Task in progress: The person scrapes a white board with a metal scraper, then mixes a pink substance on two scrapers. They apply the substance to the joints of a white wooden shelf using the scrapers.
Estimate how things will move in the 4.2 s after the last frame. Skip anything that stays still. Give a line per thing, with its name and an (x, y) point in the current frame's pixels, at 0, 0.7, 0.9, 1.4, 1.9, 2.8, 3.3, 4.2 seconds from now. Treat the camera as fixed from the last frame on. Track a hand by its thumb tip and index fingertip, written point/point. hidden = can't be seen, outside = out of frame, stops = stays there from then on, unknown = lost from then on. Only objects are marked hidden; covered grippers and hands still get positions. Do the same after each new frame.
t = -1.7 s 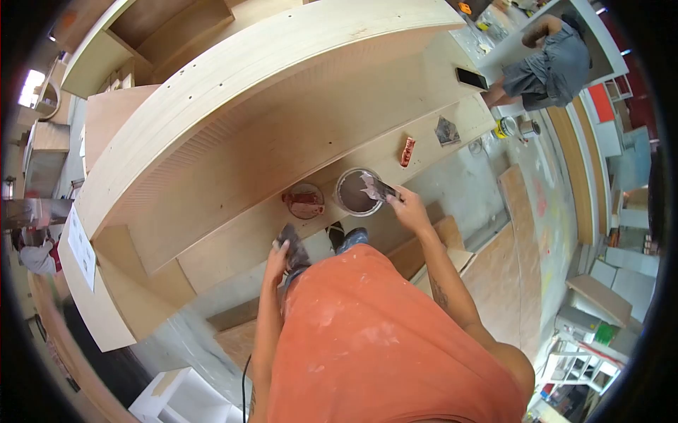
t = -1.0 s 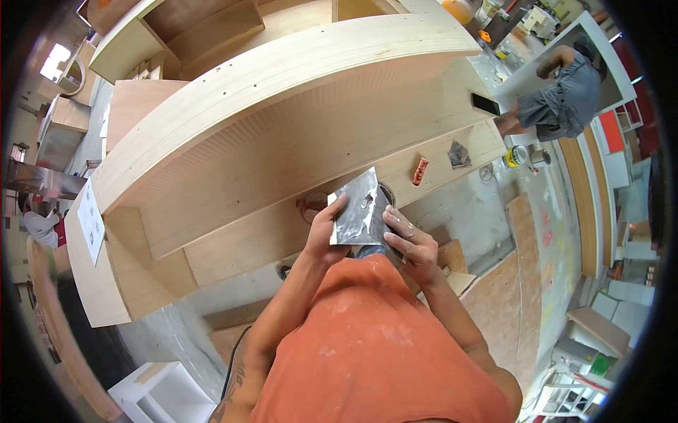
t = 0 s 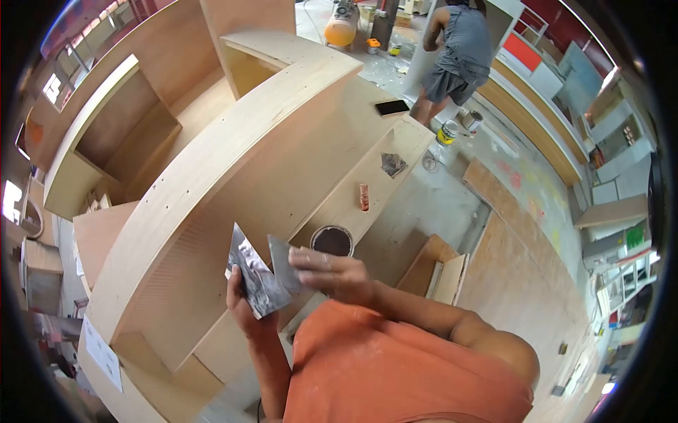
large metal scraper with pale grip: (254, 275) (267, 290) (262, 289) (258, 288) (253, 305) (234, 373) stops
left hand: (235, 269)/(245, 254) (239, 288)/(247, 275) (241, 286)/(249, 273) (238, 290)/(243, 275) (232, 307)/(235, 293) (222, 373)/(226, 366) (227, 374)/(231, 367) (227, 373)/(234, 366)
right hand: (312, 278)/(294, 270) (287, 265)/(278, 253) (285, 298)/(274, 284) (275, 265)/(262, 275) (296, 290)/(297, 288) (295, 275)/(290, 266) (294, 274)/(292, 268) (290, 280)/(285, 275)

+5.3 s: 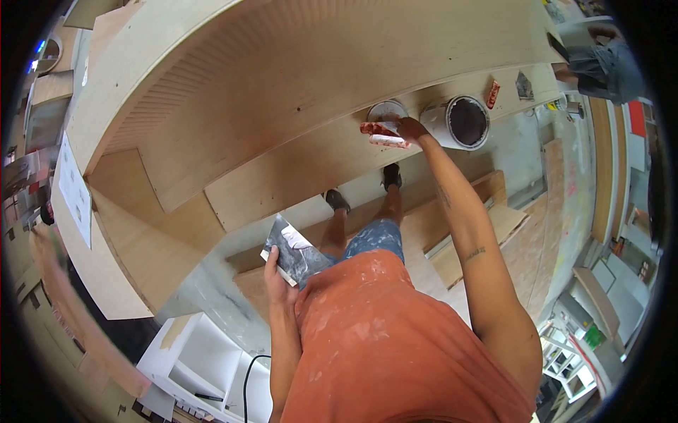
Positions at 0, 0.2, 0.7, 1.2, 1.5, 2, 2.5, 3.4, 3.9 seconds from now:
large metal scraper with pale grip: (292, 252) (303, 234) (407, 263) (462, 346) (472, 383) outside outside (540, 392) (569, 369)
small metal scraper: (390, 128) (403, 133) (458, 306) (551, 326) (463, 415) outside outside (533, 403) (558, 364)
left hand: (273, 248)/(284, 237) (282, 228)/(294, 219) (390, 238)/(426, 226) (465, 335)/(486, 320) (476, 382)/(490, 369) outside outside (548, 388)/(544, 387) (574, 366)/(572, 364)
right hand: (398, 129)/(390, 125) (411, 142)/(401, 129) (431, 312)/(435, 334) (538, 327)/(559, 317) (474, 413)/(469, 408) outside outside (534, 398)/(537, 402) (557, 367)/(558, 365)

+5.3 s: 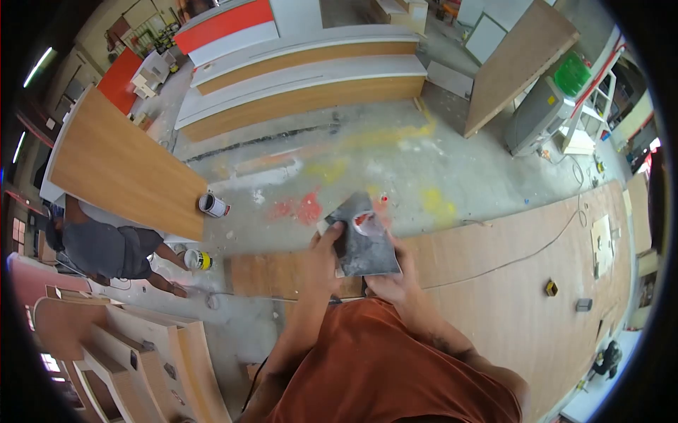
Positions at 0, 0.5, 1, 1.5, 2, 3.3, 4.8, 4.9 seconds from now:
large metal scraper with pale grip: (360, 238) (305, 160) (269, 128) (227, 70) (172, 83) (120, 98) (134, 59) (135, 57)
small metal scraper: hidden (373, 120) (313, 90) (245, 64) (178, 74) (121, 88) (143, 50) (140, 49)
left hand: (337, 223)/(342, 216) (289, 153)/(296, 149) (270, 133)/(263, 121) (214, 72)/(221, 74) (168, 83)/(171, 86) (117, 100)/(120, 100) (131, 60)/(133, 61) (131, 58)/(133, 59)
right hand: (391, 223)/(375, 223) (372, 129)/(369, 129) (322, 94)/(320, 99) (246, 63)/(248, 64) (179, 71)/(179, 74) (124, 85)/(121, 87) (142, 51)/(143, 50) (140, 48)/(141, 48)

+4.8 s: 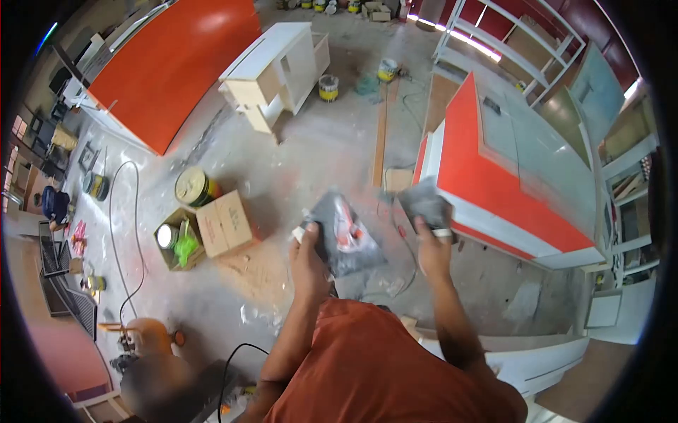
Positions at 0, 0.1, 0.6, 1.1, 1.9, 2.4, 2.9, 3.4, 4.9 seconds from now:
large metal scraper with pale grip: (341, 235) (331, 170) (365, 55) (403, 11) (440, 1) (468, 9) (511, 19) (516, 25) (538, 26)
small metal scraper: (426, 209) (413, 183) (417, 37) (423, 6) (451, 0) (477, 9) (516, 26) (539, 27) (543, 29)
left hand: (312, 225)/(318, 216) (301, 166)/(313, 169) (350, 45)/(357, 49) (397, 4)/(400, 8) outside/(437, 1) (466, 5)/(469, 9) (509, 16)/(508, 20) (513, 21)/(513, 24) (538, 25)/(538, 26)
right hand: (419, 219)/(423, 206) (419, 182)/(417, 179) (418, 39)/(419, 41) (427, 12)/(423, 3) (452, 3)/(450, 0) (473, 11)/(477, 7) (520, 26)/(519, 29) (537, 27)/(538, 28) (546, 32)/(545, 30)

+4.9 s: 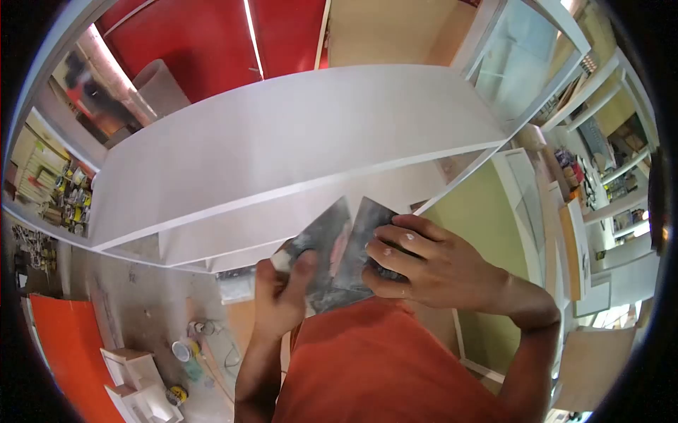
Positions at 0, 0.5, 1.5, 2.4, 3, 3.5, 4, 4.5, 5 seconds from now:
large metal scraper with pale grip: (320, 245) (396, 249) (416, 381) (416, 357) (445, 229) (474, 236) (454, 225) (465, 228) (470, 234)
small metal scraper: (371, 245) (426, 193) (433, 319) (459, 340) (502, 161) (507, 149) (509, 177) (493, 189) (500, 188)
left hand: (309, 251)/(315, 245) (365, 243)/(364, 221) (394, 389)/(392, 358) (409, 367)/(399, 353) (429, 250)/(413, 240) (475, 248)/(464, 235) (443, 235)/(432, 219) (459, 231)/(452, 220) (464, 244)/(456, 236)
right hand: (395, 281)/(385, 274) (430, 217)/(426, 194) (442, 328)/(435, 328) (481, 340)/(470, 351) (498, 183)/(496, 164) (520, 146)/(500, 132) (515, 191)/(520, 186) (511, 192)/(506, 197) (511, 200)/(509, 204)

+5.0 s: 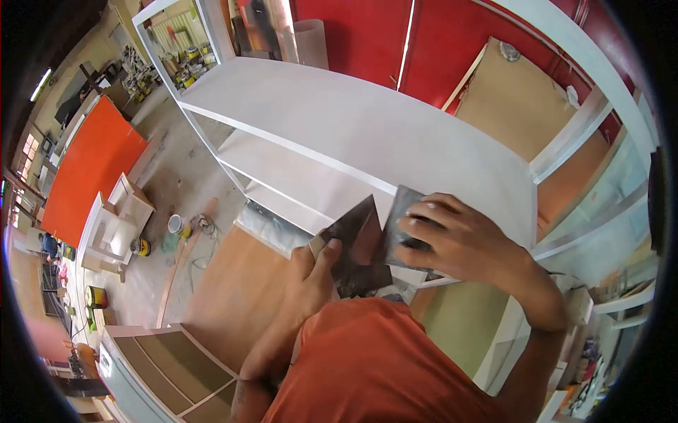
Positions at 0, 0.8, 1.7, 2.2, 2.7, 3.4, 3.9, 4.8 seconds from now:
large metal scraper with pale grip: (355, 247) (351, 256) (382, 250) (377, 245) (371, 240) (369, 233) (369, 208) (385, 246)
small metal scraper: (408, 227) (403, 262) (483, 199) (441, 235) (419, 233) (405, 245) (426, 248) (421, 273)
left hand: (334, 241)/(346, 240) (332, 237)/(348, 220) (344, 243)/(352, 229) (355, 233)/(364, 228) (356, 232)/(365, 227) (359, 221)/(375, 214) (338, 209)/(351, 207) (372, 231)/(379, 223)
right hand: (416, 253)/(405, 250) (405, 289)/(396, 285) (486, 213)/(488, 197) (451, 262)/(439, 253) (439, 261)/(425, 251) (402, 278)/(394, 269) (432, 255)/(442, 236) (410, 268)/(413, 251)

